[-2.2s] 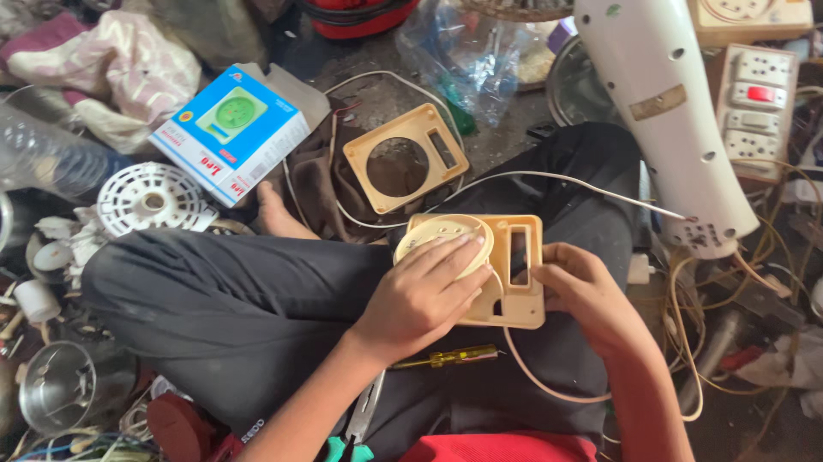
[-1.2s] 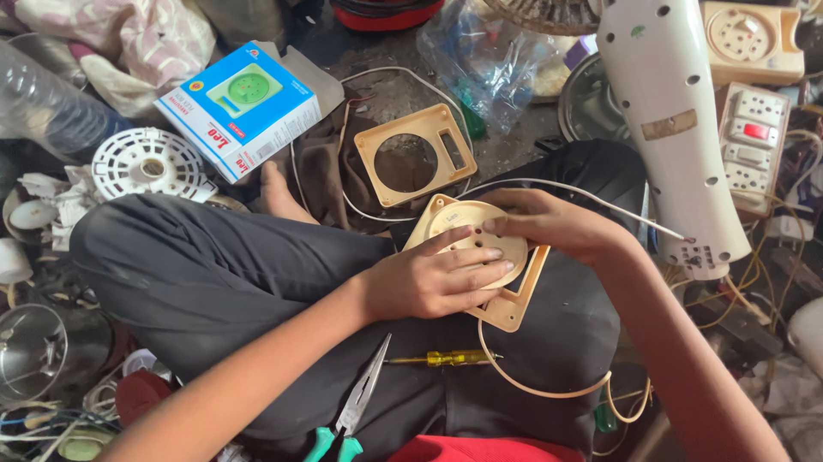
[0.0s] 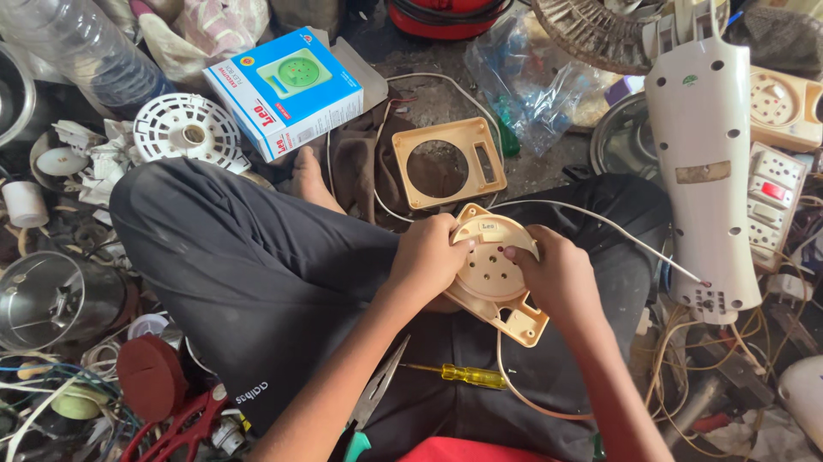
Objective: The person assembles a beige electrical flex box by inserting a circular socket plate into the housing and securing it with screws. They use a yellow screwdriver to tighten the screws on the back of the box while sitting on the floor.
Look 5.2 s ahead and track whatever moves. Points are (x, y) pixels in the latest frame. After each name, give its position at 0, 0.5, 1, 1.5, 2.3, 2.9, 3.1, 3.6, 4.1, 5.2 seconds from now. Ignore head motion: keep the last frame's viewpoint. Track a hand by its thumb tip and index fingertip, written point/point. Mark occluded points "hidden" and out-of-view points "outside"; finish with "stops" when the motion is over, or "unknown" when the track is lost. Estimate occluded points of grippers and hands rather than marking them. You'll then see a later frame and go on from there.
round beige socket plate: (492, 258) (498, 249) (500, 246) (502, 249) (501, 251) (511, 251) (513, 252) (514, 258) (518, 254) (512, 247)
beige flex box back housing: (495, 282) (497, 274) (496, 271) (499, 271) (501, 268) (512, 267) (512, 270) (504, 267) stops
beige front cover with round opening: (446, 163) (446, 163) (446, 163) (446, 163) (442, 151) (664, 102) (577, 257) (528, 259) (528, 251) (511, 252)
beige power cord: (540, 407) (547, 401) (539, 399) (551, 403) (559, 410) (565, 416) (565, 416) (561, 417) (565, 412) (559, 409)
left hand: (474, 240)/(459, 232) (483, 235)/(440, 219) (489, 228)/(456, 218) (488, 231)/(474, 222) (483, 232)/(469, 216) (494, 229)/(487, 223) (494, 226)/(490, 223) (491, 230)/(487, 221) (485, 224)/(489, 220) (480, 206)/(493, 231)
right hand: (508, 248)/(524, 230) (514, 248)/(531, 225) (520, 244)/(529, 223) (520, 248)/(531, 227) (488, 124)/(504, 132) (644, 210)/(643, 196) (628, 269)/(631, 239) (542, 340)/(584, 215) (528, 332)/(563, 202) (518, 319)/(550, 200)

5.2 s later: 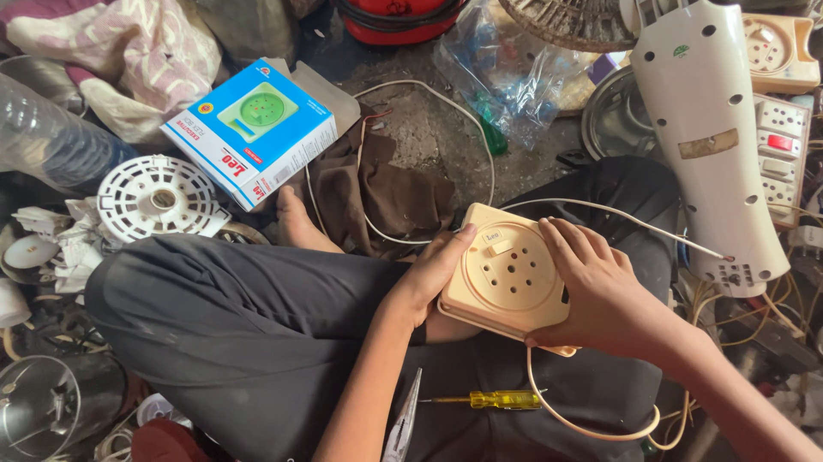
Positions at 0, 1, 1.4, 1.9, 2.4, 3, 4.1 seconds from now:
round beige socket plate: (511, 266) (512, 269) (513, 265) (519, 240) (521, 246) (516, 252) (540, 277)
beige flex box back housing: (504, 290) (514, 284) (515, 287) (515, 274) (513, 277) (511, 278) (537, 293)
beige front cover with round opening: (511, 275) (521, 277) (524, 278) (526, 265) (526, 267) (521, 260) (553, 288)
beige power cord: (592, 434) (603, 424) (602, 430) (599, 426) (607, 420) (599, 422) (632, 443)
left hand: (469, 228)/(486, 247) (475, 231)/(478, 203) (477, 220)/(481, 200) (484, 192)/(495, 203) (487, 198)/(493, 182) (484, 203)/(493, 192) (556, 213)/(568, 175)
right hand: (532, 343)/(541, 213) (556, 358)/(565, 227) (562, 352)/(571, 225) (580, 348)/(565, 229) (565, 357)/(575, 216) (550, 357)/(565, 220) (581, 285)/(560, 258)

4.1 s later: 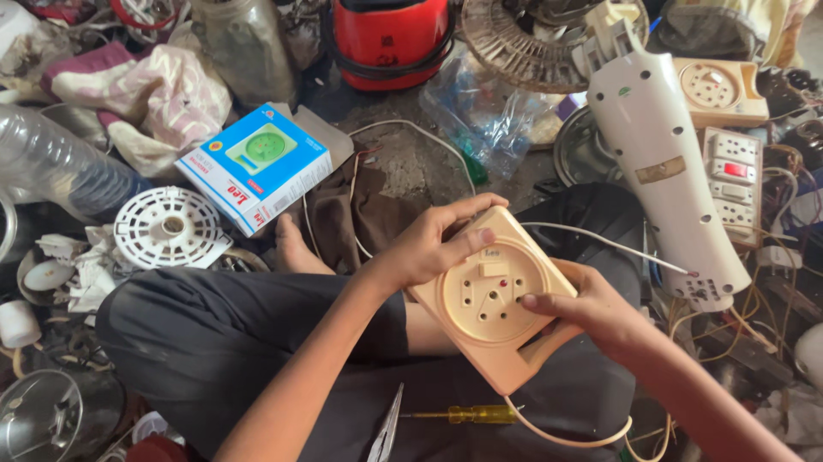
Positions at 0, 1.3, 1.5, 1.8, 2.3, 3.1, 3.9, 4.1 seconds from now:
beige flex box back housing: (491, 308) (422, 294) (420, 292) (472, 331) (482, 357) (475, 357) (497, 358) (487, 358)
beige power cord: (572, 443) (581, 320) (580, 317) (600, 348) (598, 345) (600, 360) (551, 288) (548, 287)
left hand: (496, 235)/(510, 205) (363, 271)/(375, 250) (365, 263)/(376, 247) (409, 289)/(400, 288) (423, 322)/(421, 328) (424, 319)/(420, 315) (444, 325)/(434, 326) (437, 321)/(431, 322)
right hand: (531, 302)/(520, 280) (485, 280)/(470, 274) (481, 277)/(466, 275) (539, 338)/(529, 319) (549, 336)/(537, 321) (533, 327)/(523, 310) (562, 335)/(549, 320) (557, 343)/(545, 323)

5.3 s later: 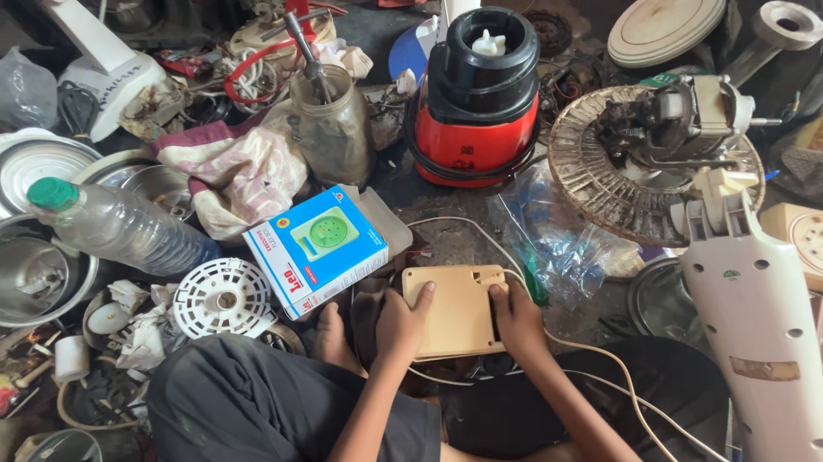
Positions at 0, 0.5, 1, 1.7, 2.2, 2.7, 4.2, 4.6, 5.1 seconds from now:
yellow screwdriver: outside outside outside hidden hidden hidden (360, 376) (378, 415) (492, 418)
beige power cord: (622, 367) (611, 354) (586, 333) stops
left hand: (432, 285)/(401, 296) (425, 294)/(396, 288) (374, 368)/(376, 367) (380, 361)/(382, 357) (383, 361)/(387, 358) (391, 357)/(394, 360) (316, 341)/(329, 317) (326, 331)/(331, 324) (445, 408)/(455, 401)
right hand: (495, 289)/(502, 279) (485, 293)/(497, 279) (514, 288)/(512, 285) (514, 368)/(513, 361) outside outside (420, 414)/(407, 381) (443, 455)/(418, 406) (500, 435)/(490, 430)

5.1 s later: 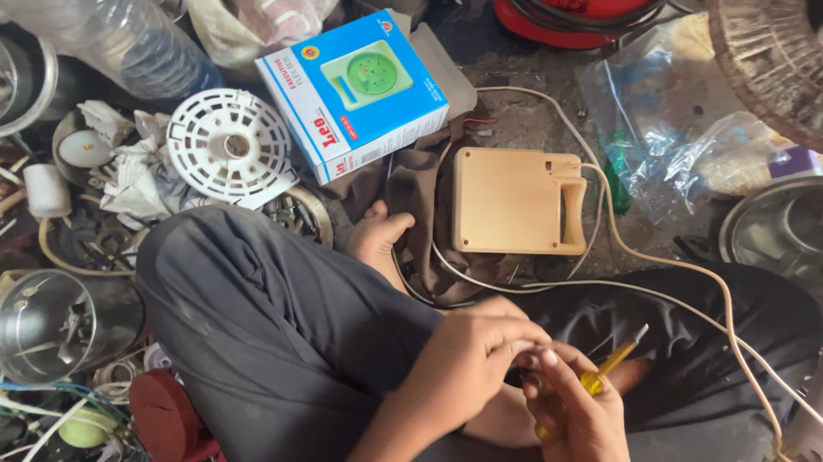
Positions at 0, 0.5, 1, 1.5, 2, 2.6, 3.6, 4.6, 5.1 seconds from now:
beige flex box back housing: (518, 201) (518, 201) (518, 201) (518, 201) (518, 201) (523, 191) (525, 192) (528, 202) (535, 199)
yellow screwdriver: (598, 376) (607, 377) (604, 294) (614, 267) (574, 251) (641, 267) (620, 252) (597, 232) (605, 249)
left hand: (527, 344)/(540, 339) (540, 347)/(553, 304) (542, 299)/(554, 268) (529, 248)/(517, 206) (520, 229)/(496, 193) (530, 237)/(544, 141) (534, 236)/(544, 138) (538, 248)/(533, 144) (541, 242)/(536, 137)
right hand: (555, 362)/(541, 353) (546, 360)/(545, 349) (548, 309)/(540, 305) (575, 263)/(579, 250) (565, 252)/(575, 234) (632, 280)/(654, 249) (609, 263)/(635, 233) (591, 245)/(606, 220) (595, 257)/(601, 221)

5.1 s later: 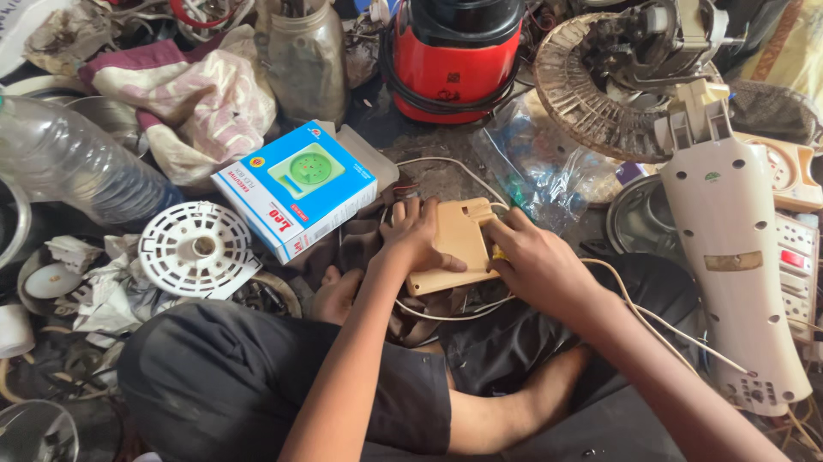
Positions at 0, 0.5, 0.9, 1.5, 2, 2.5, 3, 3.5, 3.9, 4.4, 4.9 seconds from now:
left hand: (462, 274)/(432, 199) (456, 262)/(435, 200) (457, 263)/(446, 197) (461, 263)/(449, 195) (461, 263)/(451, 197) (461, 263)/(451, 195) (463, 261)/(454, 189) (467, 289)/(447, 188) (468, 290)/(451, 187) (463, 290)/(455, 193) (471, 287)/(462, 197)

